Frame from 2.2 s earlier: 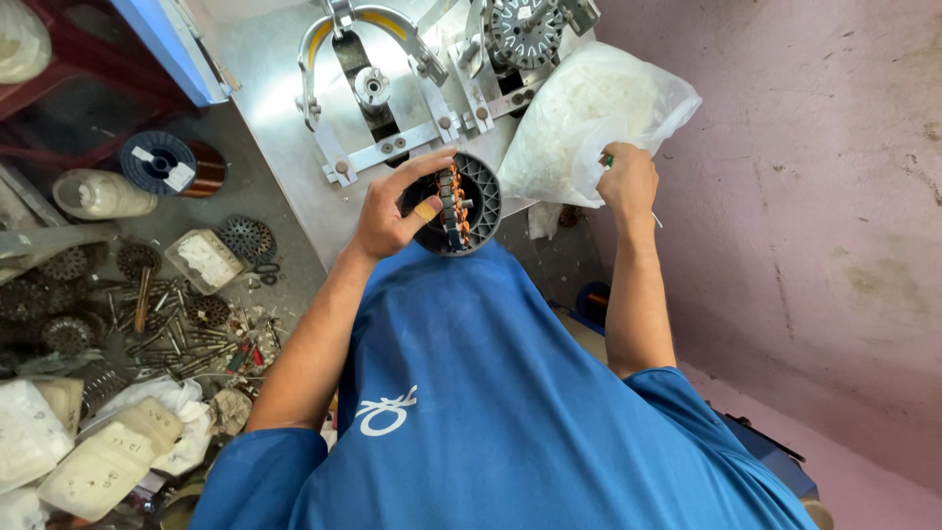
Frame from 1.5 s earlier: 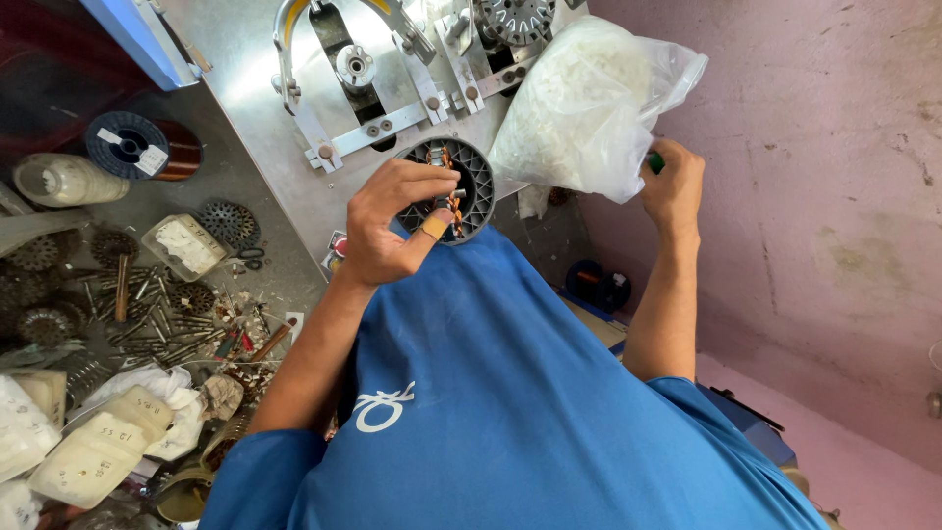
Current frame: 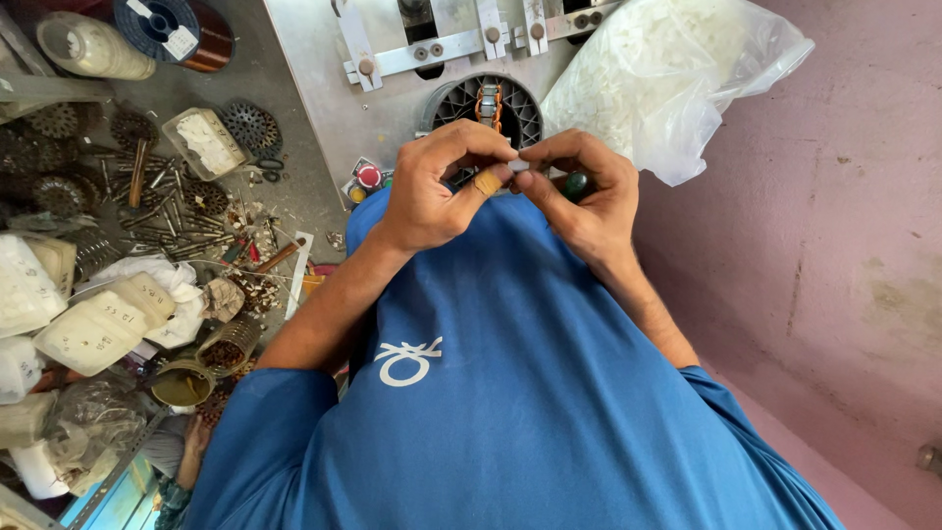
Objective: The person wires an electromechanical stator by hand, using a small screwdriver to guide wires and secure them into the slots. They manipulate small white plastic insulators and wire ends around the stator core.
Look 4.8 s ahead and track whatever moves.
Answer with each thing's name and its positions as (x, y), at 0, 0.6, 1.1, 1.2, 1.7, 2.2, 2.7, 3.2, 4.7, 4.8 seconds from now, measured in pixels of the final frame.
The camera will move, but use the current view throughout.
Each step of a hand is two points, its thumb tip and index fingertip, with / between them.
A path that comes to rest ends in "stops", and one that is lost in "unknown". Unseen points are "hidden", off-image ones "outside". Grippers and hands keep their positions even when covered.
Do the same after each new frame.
copper-wound stator with shaft: (489, 115) (497, 139) (503, 148) (504, 150) (502, 152) (500, 153) (496, 157) (493, 156) (498, 148) (496, 147)
green-handled screwdriver: (571, 184) (559, 185) (551, 188) (548, 190) (540, 181) (553, 139) (548, 137) (543, 131) (593, 122) (583, 133)
small white plastic insulator: (517, 166) (518, 147) (514, 151) (515, 150) (509, 147) (509, 150) (509, 163) hidden hidden hidden
left hand: (507, 167)/(507, 152) (481, 164)/(500, 110) (494, 159)/(516, 133) (495, 162)/(517, 133) (494, 149)/(515, 128) (495, 156)/(510, 129) (485, 176)/(502, 137) (483, 176)/(500, 134) (468, 158)/(498, 118) (477, 150)/(498, 113)
right hand: (525, 170)/(532, 156) (519, 156)/(529, 140) (516, 156)/(526, 150) (517, 155)/(527, 151) (514, 156)/(517, 147) (514, 155)/(520, 145) (511, 160)/(518, 147) (505, 159)/(515, 146) (610, 115)/(638, 95) (595, 126)/(631, 103)

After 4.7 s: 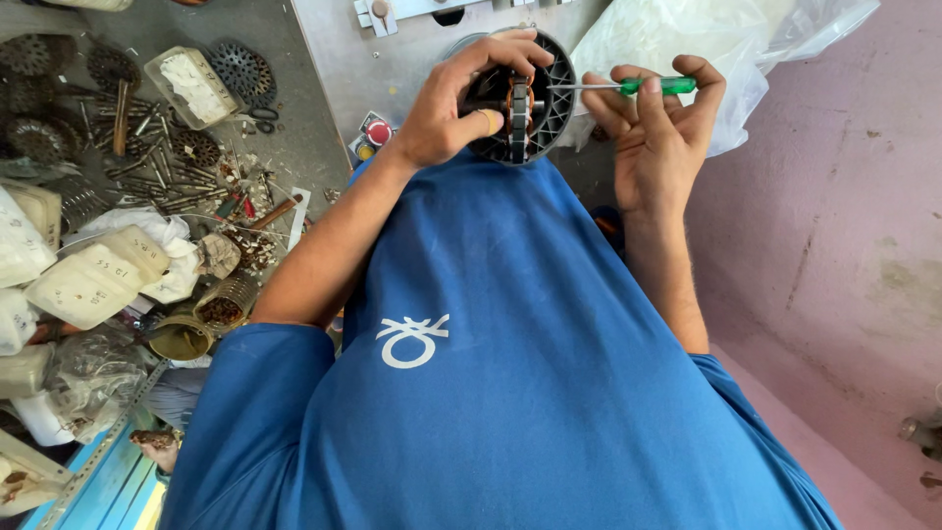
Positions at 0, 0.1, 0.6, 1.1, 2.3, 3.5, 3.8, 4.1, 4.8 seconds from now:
green-handled screwdriver: (626, 87) (614, 99) (607, 111) (598, 105) (616, 101) (563, 167) (575, 167) (581, 119) (595, 82)
left hand: (486, 127)/(522, 80) (496, 117)/(522, 75) (498, 111)/(523, 73) (502, 115)/(523, 82) (542, 173)/(544, 20) (520, 122)/(541, 93) (519, 131)/(540, 101) (514, 128)/(537, 95) (523, 114)/(542, 60)
right hand: (648, 80)/(680, 57) (629, 92)/(670, 65) (578, 111)/(674, 84) (573, 105)/(666, 64) (596, 97)/(689, 73) (552, 148)/(593, 183) (559, 148)/(608, 189) (558, 119)/(616, 118) (566, 85)/(624, 65)

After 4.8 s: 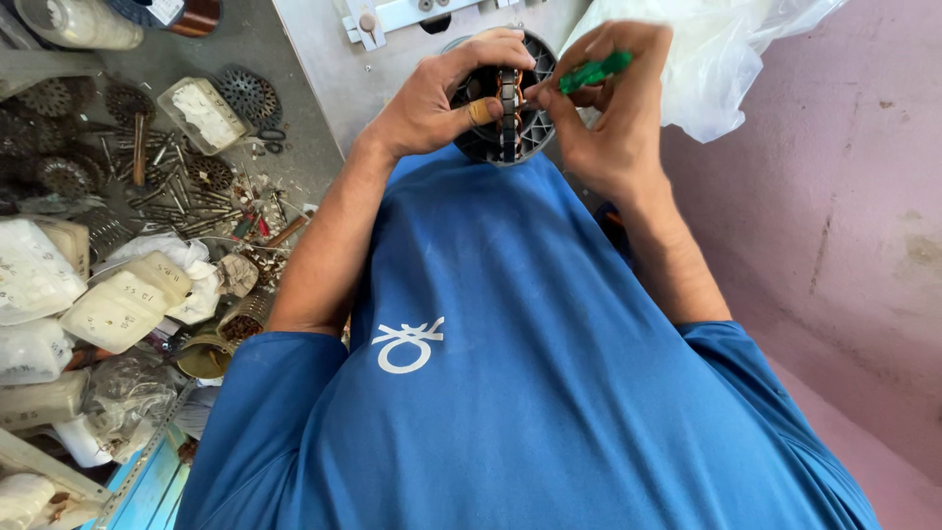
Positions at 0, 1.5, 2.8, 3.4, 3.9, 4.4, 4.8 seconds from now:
copper-wound stator with shaft: (509, 109) (497, 101) (483, 91) (483, 91) (483, 91) (483, 91) (499, 112)
green-handled screwdriver: (574, 79) (727, 109) (784, 134) (617, 191) (574, 189) (552, 168) (556, 158)
small white plastic insulator: hidden hidden (754, 72) (565, 163) (508, 165) (499, 136) (512, 115)
left hand: (506, 116)/(522, 62) (479, 77)/(507, 44) (580, 143)/(601, 110) (556, 162)/(557, 148) (501, 169)/(501, 151) (495, 136)/(493, 118) (486, 117)/(509, 82)
right hand: (547, 84)/(599, 61) (680, 54)/(689, 49) (765, 79)/(768, 76) (572, 160)/(581, 151) (520, 166)/(523, 151) (507, 136)/(511, 124) (518, 119)/(525, 110)

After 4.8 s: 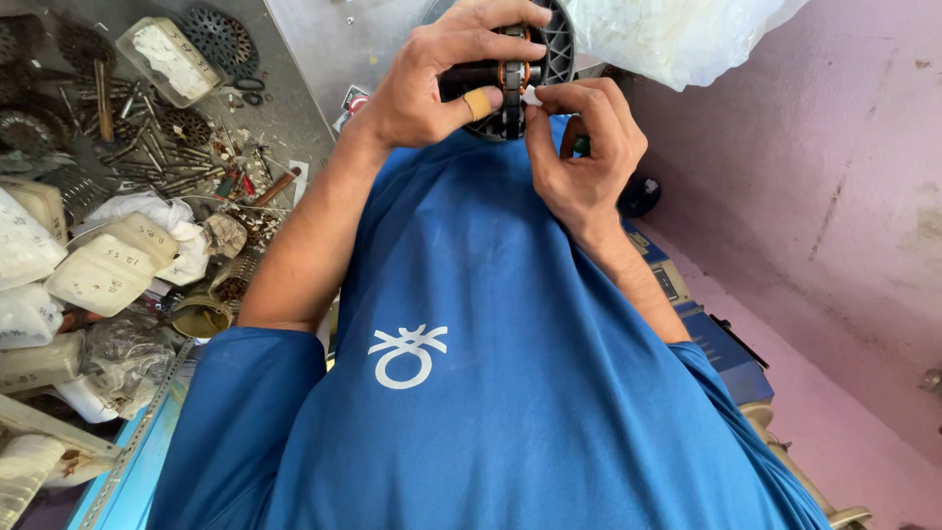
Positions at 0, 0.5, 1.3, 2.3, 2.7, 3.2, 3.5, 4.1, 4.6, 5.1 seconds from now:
copper-wound stator with shaft: (514, 85) (521, 83) (522, 86) (524, 104) (522, 105) (523, 83) (522, 87) (507, 82) (514, 87) (524, 90)
green-handled screwdriver: (578, 147) (576, 149) (567, 130) (597, 80) (592, 78) (600, 105) (641, 79) (635, 106) (618, 102) (630, 133)
left hand: (500, 96)/(529, 59) (509, 94)/(530, 57) (512, 87)/(530, 57) (508, 134)/(533, 78) (505, 133)/(530, 68) (520, 157)/(545, 20) (539, 154)/(549, 51) (538, 170)/outside (523, 175)/outside (542, 154)/(574, 19)
right hand: (537, 100)/(546, 92) (538, 96)/(552, 96) (535, 99)/(541, 91) (538, 112)/(546, 94) (524, 105)/(545, 87) (589, 97)/(616, 40) (679, 71)/(691, 54) (616, 101)/(703, 71) (604, 98)/(679, 64) (594, 122)/(712, 119)

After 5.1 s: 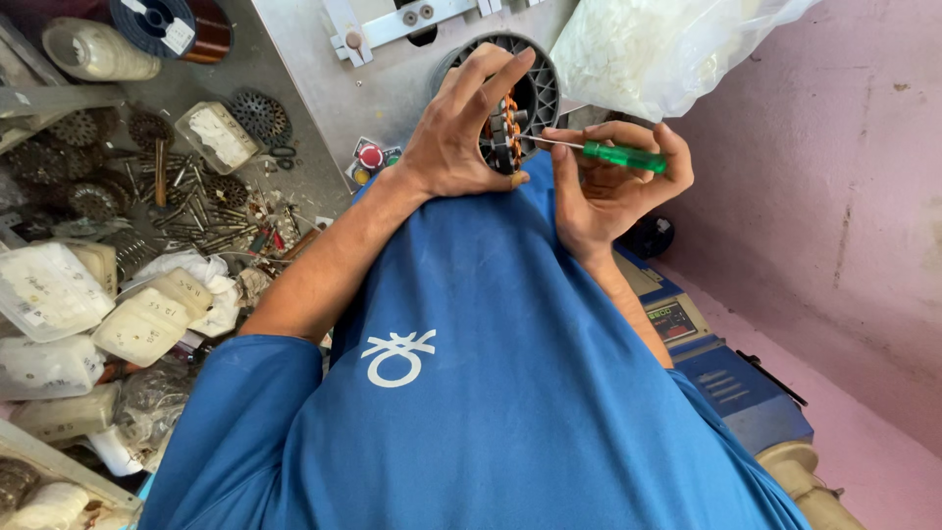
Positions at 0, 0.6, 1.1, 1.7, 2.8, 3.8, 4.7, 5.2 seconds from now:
green-handled screwdriver: (589, 149) (564, 172) (562, 175) (576, 158) (590, 87) (688, 72) (704, 110) (734, 118)
left hand: (524, 179)/(527, 59) (514, 180)/(523, 63) (492, 127)/(518, 91) (505, 138)/(518, 101) (505, 129)/(532, 103) (484, 102)/(520, 81) (486, 95)/(519, 71) (492, 89)/(516, 56)
right hand: (559, 144)/(652, 128) (540, 155)/(592, 186) (542, 157)/(590, 197) (552, 147)/(611, 174) (565, 92)/(625, 43) (670, 64)/(678, 51) (665, 46)/(666, 34) (713, 41)/(711, 29)

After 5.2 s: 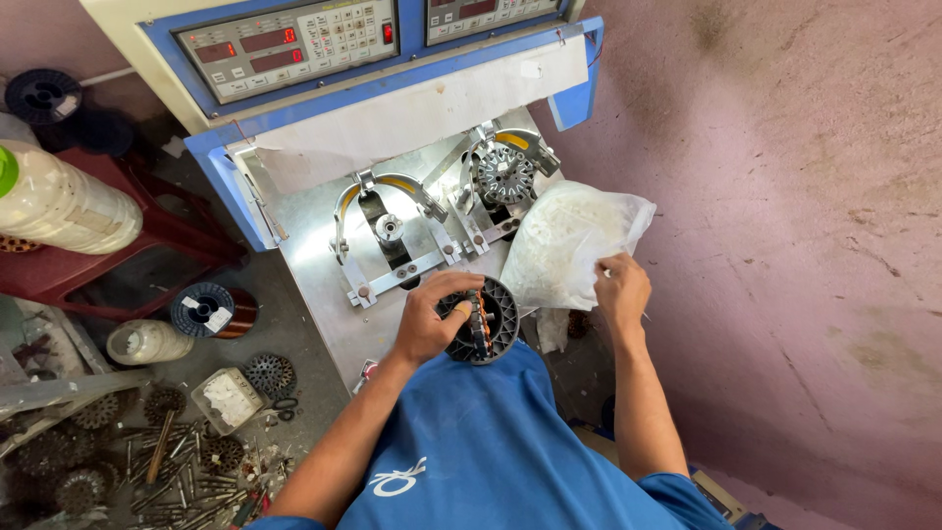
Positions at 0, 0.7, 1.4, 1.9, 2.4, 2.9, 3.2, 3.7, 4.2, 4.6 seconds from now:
copper-wound stator with shaft: (478, 321) (491, 322) (491, 322) (491, 322) (491, 322) (491, 322) (491, 322) (488, 334) stops
green-handled screwdriver: (642, 312) hidden hidden hidden (538, 358) (542, 362) (529, 364) (531, 354) (521, 356) (520, 342)
small white plastic insulator: (605, 271) hidden hidden (497, 321) (499, 345) (500, 344) (491, 350) (495, 331) stops
left hand: (464, 305)/(476, 286) (513, 308)/(512, 300) (466, 280)/(495, 274) (490, 322)/(494, 322) (491, 344)/(488, 337) (494, 346)/(490, 339) (487, 347)/(483, 339) (475, 335)/(487, 311) (482, 337)/(489, 318) (477, 330)/(485, 318)
right hand: (607, 269)/(603, 263) (521, 311)/(520, 300) (494, 318)/(488, 307) (504, 322)/(501, 322) (505, 344)/(508, 337) (504, 346)/(509, 341) (496, 346)/(498, 341) (498, 334)/(502, 329) stops

